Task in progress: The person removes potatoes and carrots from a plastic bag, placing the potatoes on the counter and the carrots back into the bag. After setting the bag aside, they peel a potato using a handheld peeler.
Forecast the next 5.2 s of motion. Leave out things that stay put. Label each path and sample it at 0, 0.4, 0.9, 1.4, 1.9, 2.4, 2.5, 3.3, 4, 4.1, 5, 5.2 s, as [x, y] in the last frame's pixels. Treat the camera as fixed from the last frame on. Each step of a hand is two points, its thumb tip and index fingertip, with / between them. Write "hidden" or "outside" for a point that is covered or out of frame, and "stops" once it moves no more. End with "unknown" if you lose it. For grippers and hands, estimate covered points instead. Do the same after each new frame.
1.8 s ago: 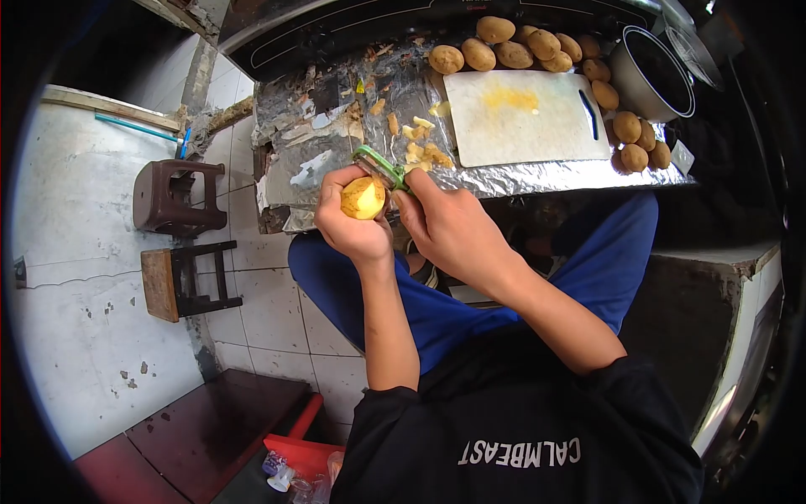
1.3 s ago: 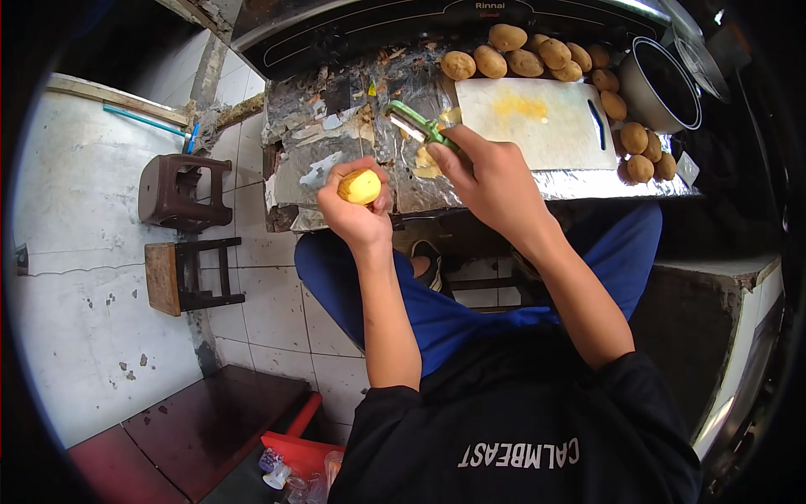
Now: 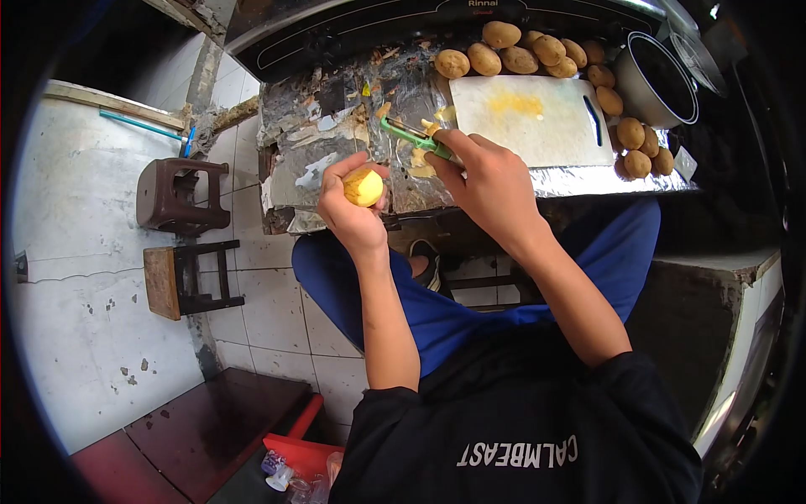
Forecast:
partly peeled yellow potato: [363, 188] [364, 188] [360, 186] [377, 188] [367, 202] [366, 205] [363, 206] [358, 200] [354, 211] [350, 214] [341, 193] [354, 185]
green handheld peeler: [418, 139] [454, 127] [467, 138] [404, 180] [377, 187] [391, 178] [387, 179] [411, 131] [366, 194] [373, 190] [432, 125] [413, 134]
left hand: [332, 177]/[363, 157] [337, 176]/[366, 169] [328, 175]/[363, 167] [332, 171]/[377, 159] [322, 194]/[360, 178] [324, 193]/[350, 154] [326, 192]/[338, 144] [327, 188]/[317, 136] [318, 203]/[307, 159] [318, 203]/[302, 157] [318, 178]/[339, 138] [332, 173]/[358, 139]
right hand: [436, 160]/[446, 147] [469, 147]/[478, 137] [488, 154]/[496, 138] [429, 208]/[446, 201] [398, 220]/[420, 217] [404, 213]/[425, 209] [404, 213]/[424, 209] [427, 155]/[437, 150] [389, 217]/[408, 219] [392, 218]/[411, 220] [437, 146]/[451, 137] [422, 162]/[436, 171]

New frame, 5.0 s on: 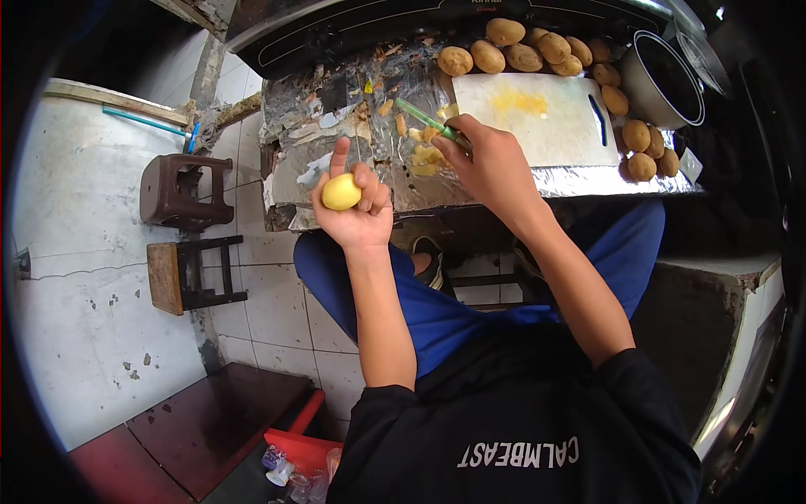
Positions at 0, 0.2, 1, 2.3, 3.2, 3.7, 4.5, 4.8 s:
partly peeled yellow potato: [341, 192] [355, 184] [451, 165] [456, 224] [408, 177] [401, 184] stops
green handheld peeler: [433, 123] [414, 133] [483, 165] [485, 199] [431, 158] [418, 167] [442, 119] [434, 166]
left hand: [319, 177]/[340, 137] [333, 171]/[359, 138] [436, 189]/[444, 143] [481, 228]/[466, 207] [413, 182]/[409, 159] [412, 190]/[401, 162] [374, 181]/[410, 161] [380, 179]/[411, 167]
right hand: [439, 145]/[453, 136] [422, 161]/[437, 170] [478, 163]/[454, 184] [508, 228]/[513, 207] [451, 183]/[465, 178] [439, 191]/[457, 188] [457, 146]/[469, 137] [451, 191]/[466, 188]

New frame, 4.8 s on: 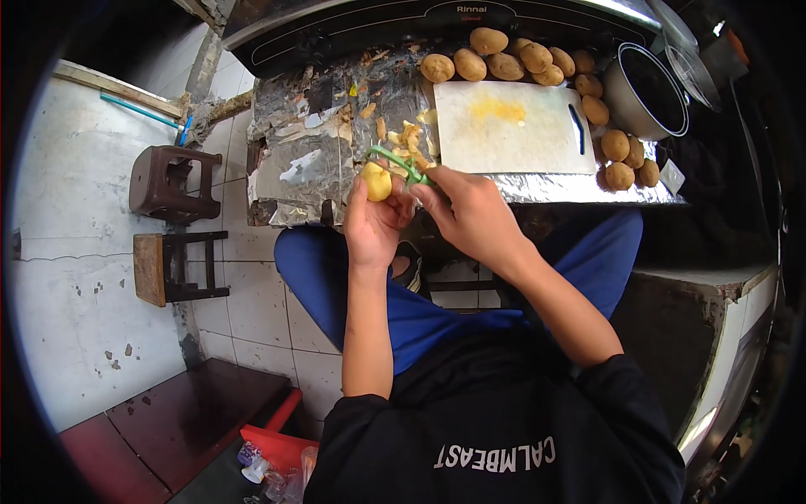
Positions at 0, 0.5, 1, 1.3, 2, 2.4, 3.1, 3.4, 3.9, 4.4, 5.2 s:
partly peeled yellow potato: [375, 181] [367, 187] [370, 191] [371, 198] [366, 179] [369, 181] [374, 187] [376, 192] [375, 199] [368, 193] [363, 185]
green handheld peeler: [405, 166] [387, 175] [394, 169] [390, 170] [403, 125] [394, 180] [395, 164] [396, 164] [397, 169] [397, 173] [395, 138]
left hand: [355, 178]/[385, 168] [344, 191]/[378, 171] [341, 194]/[379, 178] [342, 192]/[378, 175] [338, 170]/[380, 163] [336, 171]/[382, 164] [343, 178]/[387, 182] [342, 179]/[384, 191] [337, 180]/[385, 184] [337, 177]/[380, 188] [338, 170]/[384, 159]
right hand: [420, 191]/[436, 188] [402, 202]/[416, 203] [405, 197]/[423, 203] [404, 196]/[425, 200] [433, 152]/[436, 139] [406, 207]/[423, 202] [404, 190]/[423, 191] [407, 192]/[425, 189] [412, 201]/[426, 195] [411, 202]/[424, 197] [426, 158]/[430, 143]

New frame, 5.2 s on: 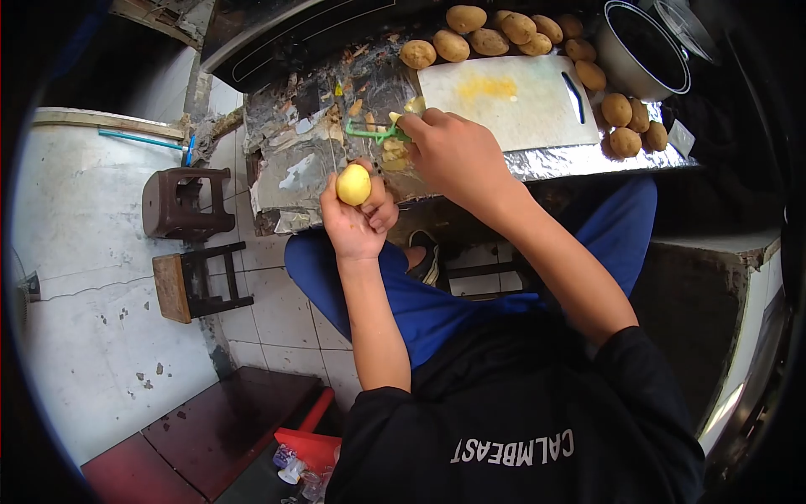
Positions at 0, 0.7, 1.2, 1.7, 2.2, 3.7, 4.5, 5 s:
partly peeled yellow potato: [354, 184] [374, 177] [380, 185] [367, 177] [371, 176] [360, 175] [360, 186] [346, 184]
green handheld peeler: [379, 132] [390, 179] [390, 156] [414, 122] [416, 132] [397, 111] [382, 153] [402, 129]
left hand: [327, 173]/[371, 155] [393, 183]/[368, 157] [397, 189]/[363, 161] [389, 181]/[359, 161] [391, 181]/[365, 160] [377, 184]/[347, 163] [374, 192]/[347, 169] [320, 195]/[349, 167]
right hand: [414, 148]/[417, 133] [415, 197]/[419, 176] [412, 181]/[428, 175] [436, 150]/[436, 132] [436, 154]/[443, 144] [415, 146]/[423, 137] [401, 178]/[418, 174] [421, 139]/[431, 127]

